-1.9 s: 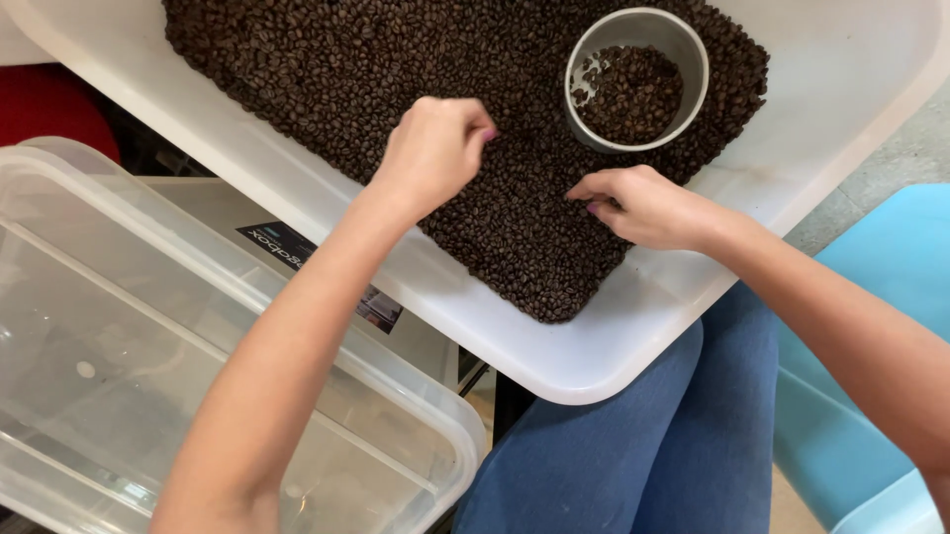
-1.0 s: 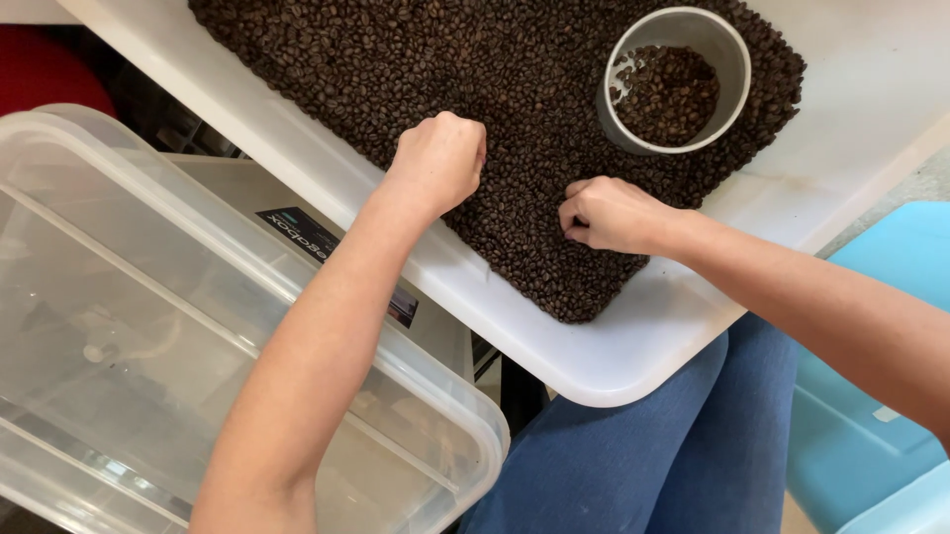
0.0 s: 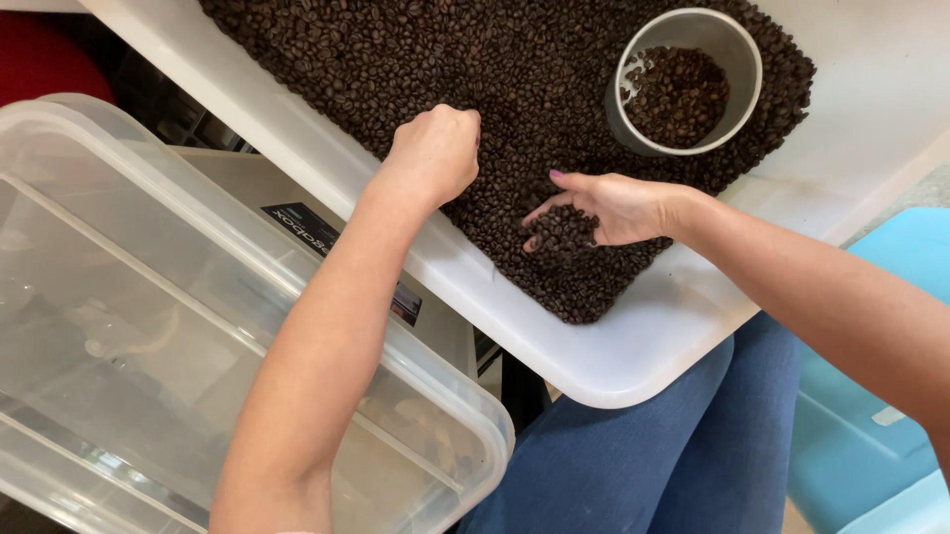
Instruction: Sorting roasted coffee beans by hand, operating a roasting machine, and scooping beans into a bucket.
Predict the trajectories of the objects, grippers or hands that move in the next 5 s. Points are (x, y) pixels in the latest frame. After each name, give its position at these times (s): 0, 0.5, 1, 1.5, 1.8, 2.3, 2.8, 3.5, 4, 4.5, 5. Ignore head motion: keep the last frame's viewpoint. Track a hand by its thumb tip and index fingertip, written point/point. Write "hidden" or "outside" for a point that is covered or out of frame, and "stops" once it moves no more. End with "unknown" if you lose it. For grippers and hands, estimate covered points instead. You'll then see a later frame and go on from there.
handful of roasted coffee beans: (564, 231) (561, 211) (559, 204) hidden hidden hidden hidden hidden hidden hidden hidden
left hand: (451, 140)/(462, 153) (456, 143)/(468, 149) (511, 160)/(516, 167) (582, 206)/(584, 203) (588, 207)/(579, 210) (592, 209)/(576, 206) (611, 155)/(603, 161) (563, 164)/(571, 149) (422, 157)/(420, 170) (427, 165)/(425, 185) (422, 162)/(423, 175)
right hand: (538, 172)/(517, 223) (557, 148)/(520, 201) (566, 135)/(517, 192) (575, 134)/(529, 189) (574, 128)/(541, 193) (575, 119)/(538, 185) (582, 231)/(562, 218) (599, 252)/(595, 230) (523, 95)/(522, 98) (472, 127)/(495, 146) (460, 136)/(467, 147)

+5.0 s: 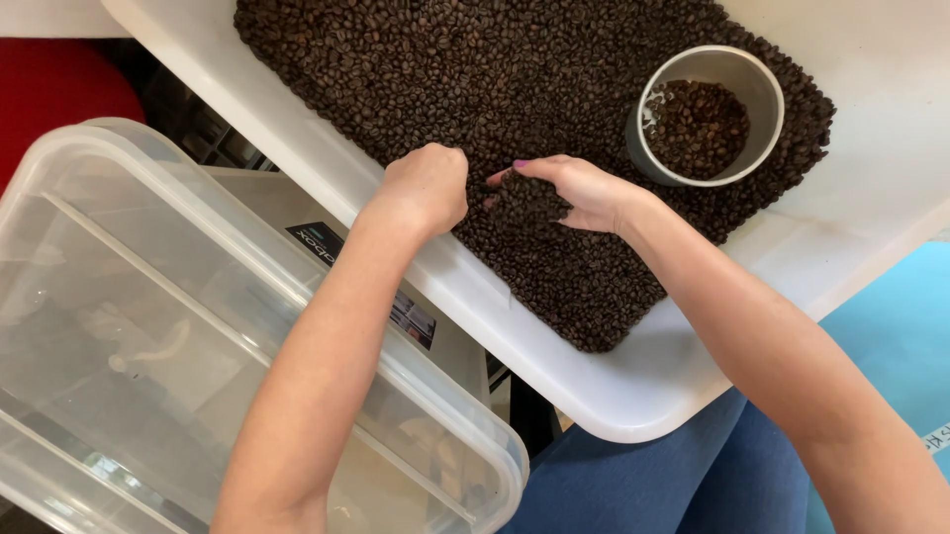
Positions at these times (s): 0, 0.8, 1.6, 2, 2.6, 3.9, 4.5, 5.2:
left hand: (444, 188)/(443, 200) (419, 193)/(439, 182) (425, 183)/(431, 171) (427, 182)/(430, 188) (431, 186)/(431, 208) (441, 193)/(436, 214) stops
right hand: (484, 167)/(488, 175) (518, 20)/outside (510, 181)/(505, 159) (563, 258)/(549, 219) (553, 248)/(537, 233) (552, 244)/(540, 257) (561, 164)/(546, 157) (547, 152)/(536, 144)

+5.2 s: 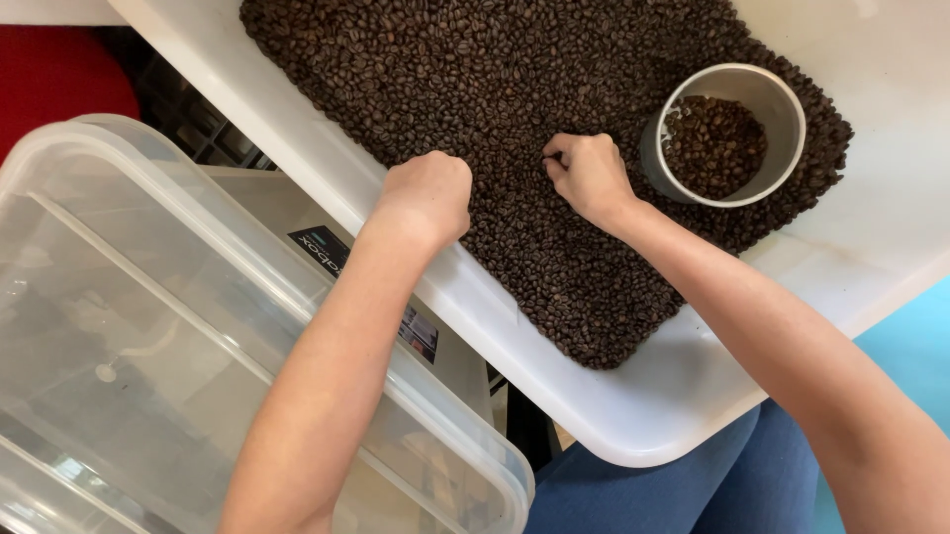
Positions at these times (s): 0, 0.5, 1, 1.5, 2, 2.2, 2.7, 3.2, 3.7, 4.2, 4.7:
handful of roasted coffee beans: hidden hidden hidden hidden (535, 235) (534, 233) (532, 241) (534, 236) (550, 229) (553, 225) hidden
left hand: (444, 205)/(441, 227) (443, 199)/(441, 220) (435, 204)/(432, 224) (435, 196)/(432, 214) (439, 199)/(433, 218) (436, 198)/(435, 217) (434, 196)/(437, 216) (468, 200)/(459, 215) (528, 222)/(535, 213) (531, 222)/(530, 220) (533, 197)/(523, 207)
right hand: (556, 164)/(546, 154) (626, 165)/(622, 161) (655, 196)/(641, 189) (542, 167)/(544, 166) (519, 167)/(525, 196) (521, 175)/(534, 198) (510, 179)/(483, 221) (515, 172)/(493, 211) (542, 160)/(507, 203) (543, 154)/(506, 201) (535, 153)/(526, 165)

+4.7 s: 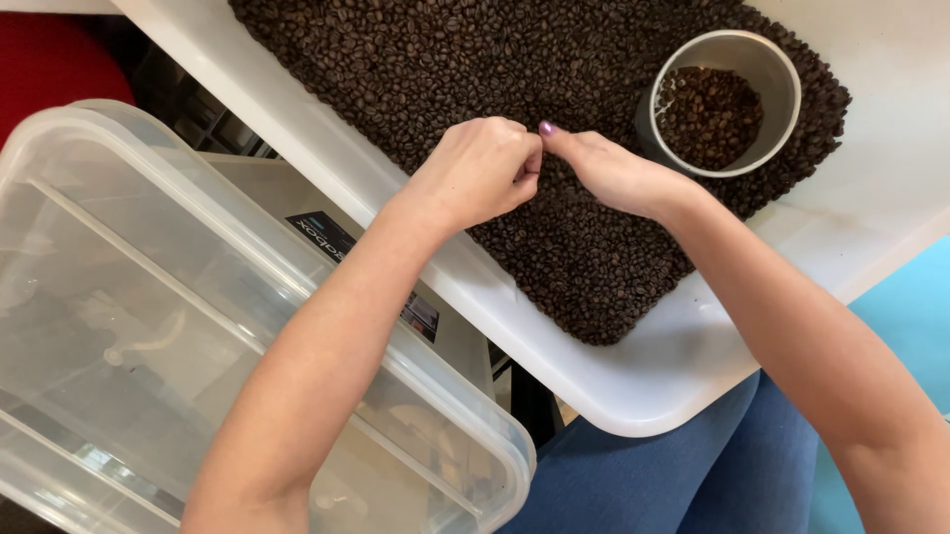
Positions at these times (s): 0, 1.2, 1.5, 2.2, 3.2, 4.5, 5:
left hand: (528, 171)/(518, 181) (497, 124)/(502, 139) (416, 136)/(412, 148) (420, 150)/(422, 150) (391, 159)/(395, 170) (401, 148)/(405, 151) (400, 150)/(403, 143)
right hand: (527, 124)/(520, 139) (699, 75)/(682, 83) (702, 86)/(694, 78) (543, 131)/(529, 116) (588, 55)/(577, 54) (516, 83)/(473, 138) (539, 112)/(517, 101)

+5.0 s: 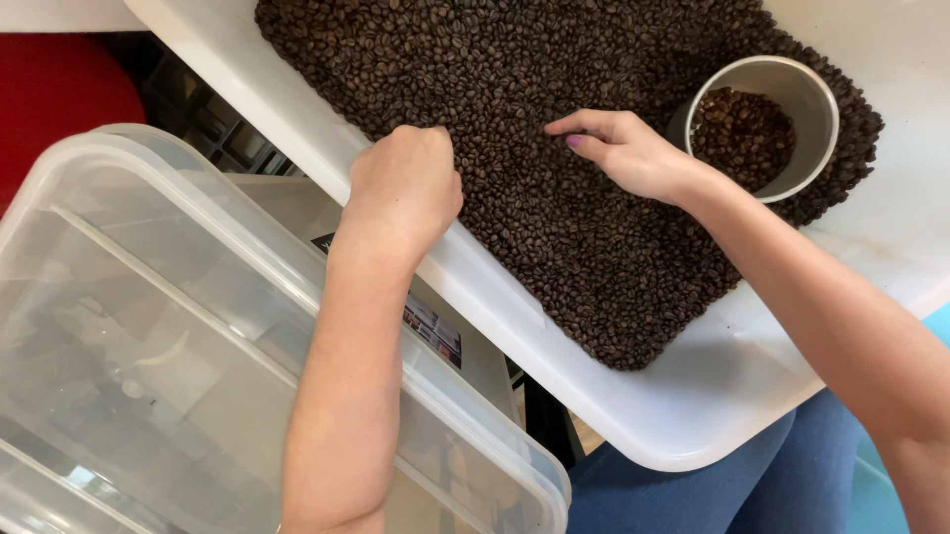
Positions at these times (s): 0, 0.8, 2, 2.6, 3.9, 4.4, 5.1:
left hand: (431, 174)/(433, 166) (436, 180)/(434, 181) (410, 188)/(425, 200) (419, 182)/(427, 201) (401, 200)/(423, 200) (409, 204)/(434, 203) (408, 209)/(434, 208)
right hand: (571, 136)/(547, 123) (570, 195)/(560, 191) (719, 132)/(723, 135) (539, 102)/(532, 86) (616, 88)/(603, 76) outside (533, 17)/(526, 15)

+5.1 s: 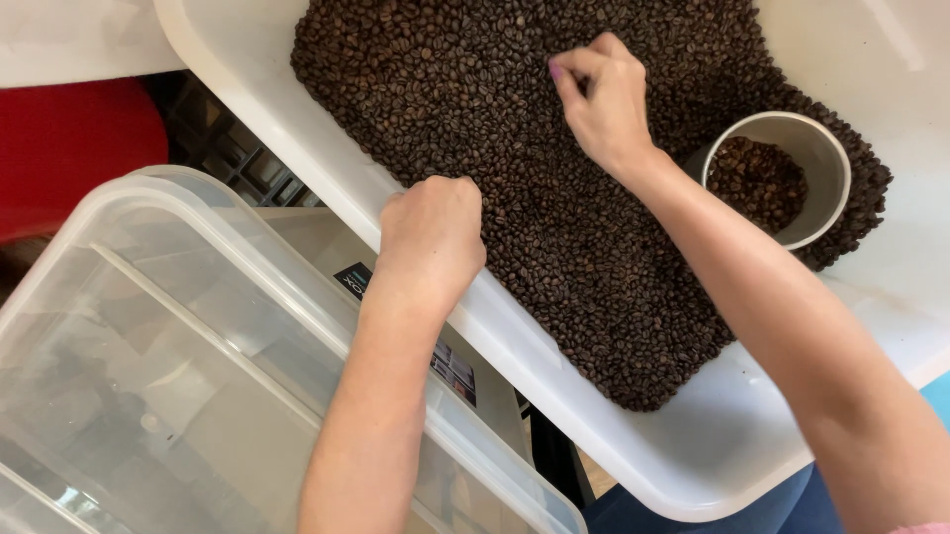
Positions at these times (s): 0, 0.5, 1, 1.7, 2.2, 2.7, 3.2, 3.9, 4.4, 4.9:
left hand: (429, 245)/(454, 244) (425, 251)/(449, 254) (427, 246)/(449, 247) (429, 249)/(457, 248) (424, 252)/(449, 253) (434, 240)/(457, 238) (430, 246)/(464, 244) (449, 236)/(465, 223) (445, 234)/(454, 210) (442, 230)/(449, 207)
right hand: (554, 65)/(547, 63) (797, 148)/(791, 149) (640, 70)/(635, 61) (584, 1)/(583, 4) (767, 194)/(768, 167) (610, 28)/(607, 21) (554, 22)/outside (501, 118)/(513, 125) (599, 318)/(587, 302) (648, 331)/(643, 307)

